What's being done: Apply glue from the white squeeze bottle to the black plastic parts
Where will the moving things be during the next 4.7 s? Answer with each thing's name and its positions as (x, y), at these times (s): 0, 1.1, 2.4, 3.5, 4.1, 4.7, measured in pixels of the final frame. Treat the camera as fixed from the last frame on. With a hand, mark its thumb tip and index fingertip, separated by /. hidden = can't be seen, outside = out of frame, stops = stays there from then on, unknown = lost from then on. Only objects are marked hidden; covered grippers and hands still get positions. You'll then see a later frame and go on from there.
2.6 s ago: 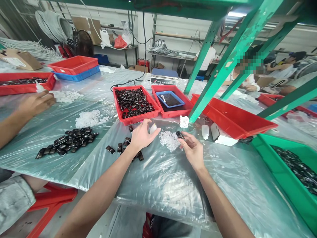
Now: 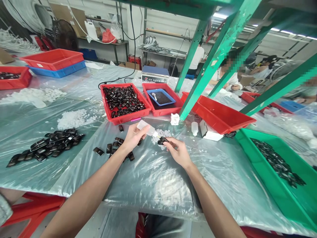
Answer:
black plastic part: (162, 141) (162, 141) (163, 141) (167, 136) stops
left hand: (151, 126)/(149, 131) (154, 131)/(153, 131) (154, 133)/(153, 131) (148, 124)/(149, 128) (150, 126)/(151, 129) (153, 129)/(152, 129)
right hand: (164, 142)/(161, 142) (164, 142)/(162, 142) (165, 142)/(162, 142) (170, 138)/(169, 135) stops

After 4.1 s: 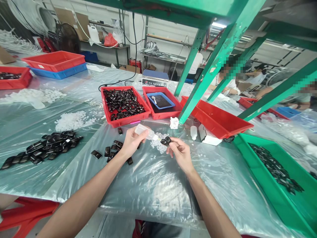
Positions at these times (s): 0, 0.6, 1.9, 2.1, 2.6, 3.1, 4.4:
white squeeze glue bottle: (144, 132) (145, 132) (146, 133) (147, 133) (146, 133) (147, 134) (143, 124)
black plastic part: (166, 141) (167, 140) (167, 140) (168, 140) (168, 140) (168, 140) (172, 136)
left hand: (149, 130)/(151, 132) (152, 133)/(152, 132) (153, 133)/(152, 133) (153, 134)/(152, 132) (153, 134)/(153, 133) (153, 136)/(152, 133) (148, 129)/(144, 123)
right hand: (170, 141)/(167, 139) (171, 141)/(168, 139) (170, 141)/(168, 138) (171, 141)/(169, 138) (171, 141)/(169, 138) (171, 141)/(169, 138) (174, 138)/(173, 134)

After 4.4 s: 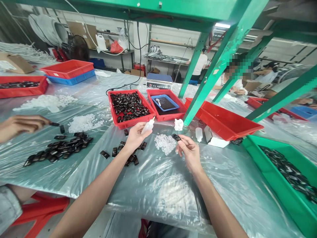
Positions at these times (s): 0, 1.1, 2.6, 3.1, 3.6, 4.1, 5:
white squeeze glue bottle: (148, 126) (146, 132) stops
black plastic part: (176, 138) (173, 138) (167, 144) (174, 139) (170, 141) (167, 144) (167, 145)
left hand: (153, 130)/(148, 125) (159, 158)/(162, 162) (165, 142)/(163, 140) (164, 154)/(161, 155) (163, 145)/(163, 148) (166, 141)/(164, 144) (166, 142)/(164, 141)
right hand: (178, 140)/(177, 136) (176, 141)/(175, 137) (169, 147)/(169, 143) (174, 141)/(176, 138) (171, 144)/(171, 140) (168, 146)/(168, 142) (168, 147)/(167, 143)

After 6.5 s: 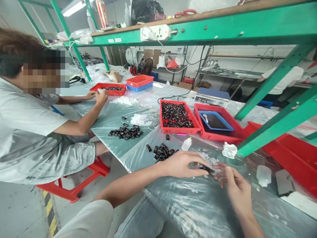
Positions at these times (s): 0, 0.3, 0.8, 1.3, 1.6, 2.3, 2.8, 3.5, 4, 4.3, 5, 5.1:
black plastic part: (207, 169) (129, 136) hidden hidden hidden hidden hidden hidden hidden hidden hidden hidden
black plastic part: hidden hidden hidden (179, 153) (186, 163) (220, 167) (213, 165) (213, 167) (215, 166) (213, 165) (213, 166) (215, 164)
left hand: (207, 175)/(211, 169) (136, 133)/(135, 133) (150, 149)/(151, 148) (181, 157)/(177, 154) (185, 165)/(186, 163) (214, 163)/(214, 161) (218, 164)/(211, 159) (216, 166)/(209, 162) (218, 164)/(212, 163) (218, 164)/(212, 163) (208, 162)/(209, 163) (203, 165)/(204, 168)
right hand: (225, 165)/(216, 165) (220, 165)/(212, 167) (220, 165)/(213, 169) (222, 166)/(213, 170) (214, 167)/(210, 173) (224, 166)/(224, 167) (217, 167)/(217, 165) (209, 169)/(213, 167) (213, 169)/(215, 166) stops

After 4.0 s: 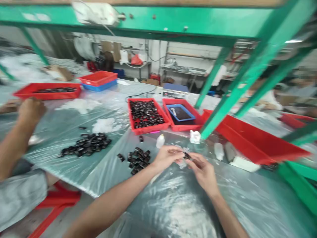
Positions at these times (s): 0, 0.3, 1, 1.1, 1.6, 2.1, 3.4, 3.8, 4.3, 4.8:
white squeeze glue bottle: (160, 141) (160, 141) (160, 141) (160, 141) (160, 141) (165, 141) (168, 143) stops
left hand: (189, 155)/(184, 154) (188, 155)/(184, 154) (181, 154)/(181, 155) (177, 158)/(179, 160) (155, 136)/(158, 129) (168, 146)/(167, 140) (174, 141)/(172, 143) stops
right hand: (186, 159)/(187, 156) (186, 159)/(187, 155) (186, 159)/(187, 155) (187, 158)/(188, 154) (190, 156)/(191, 150) (189, 156)/(190, 151) (194, 155)/(189, 152) (191, 157)/(187, 152) stops

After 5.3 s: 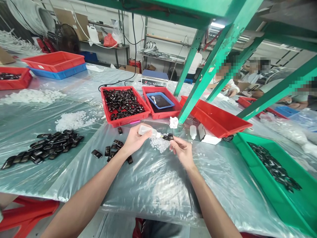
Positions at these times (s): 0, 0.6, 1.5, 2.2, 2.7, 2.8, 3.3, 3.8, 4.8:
black plastic part: (168, 137) (169, 137) (170, 137) (164, 142) (162, 145) (161, 145) (162, 145) (164, 141) (170, 136)
left hand: (153, 131)/(152, 131) (155, 133)/(153, 131) (149, 126)/(149, 130) (150, 128)/(150, 131) (151, 132)/(150, 134) (151, 133)/(150, 134) (152, 133)/(151, 134) (151, 128)/(150, 130) (144, 125)/(143, 127)
right hand: (170, 140)/(166, 136) (170, 140)/(167, 137) (172, 140)/(169, 137) (166, 144)/(164, 142) (164, 146)/(161, 145) (164, 146)/(161, 145) (164, 146)/(161, 145) (166, 143)/(165, 141) (169, 139)/(171, 134)

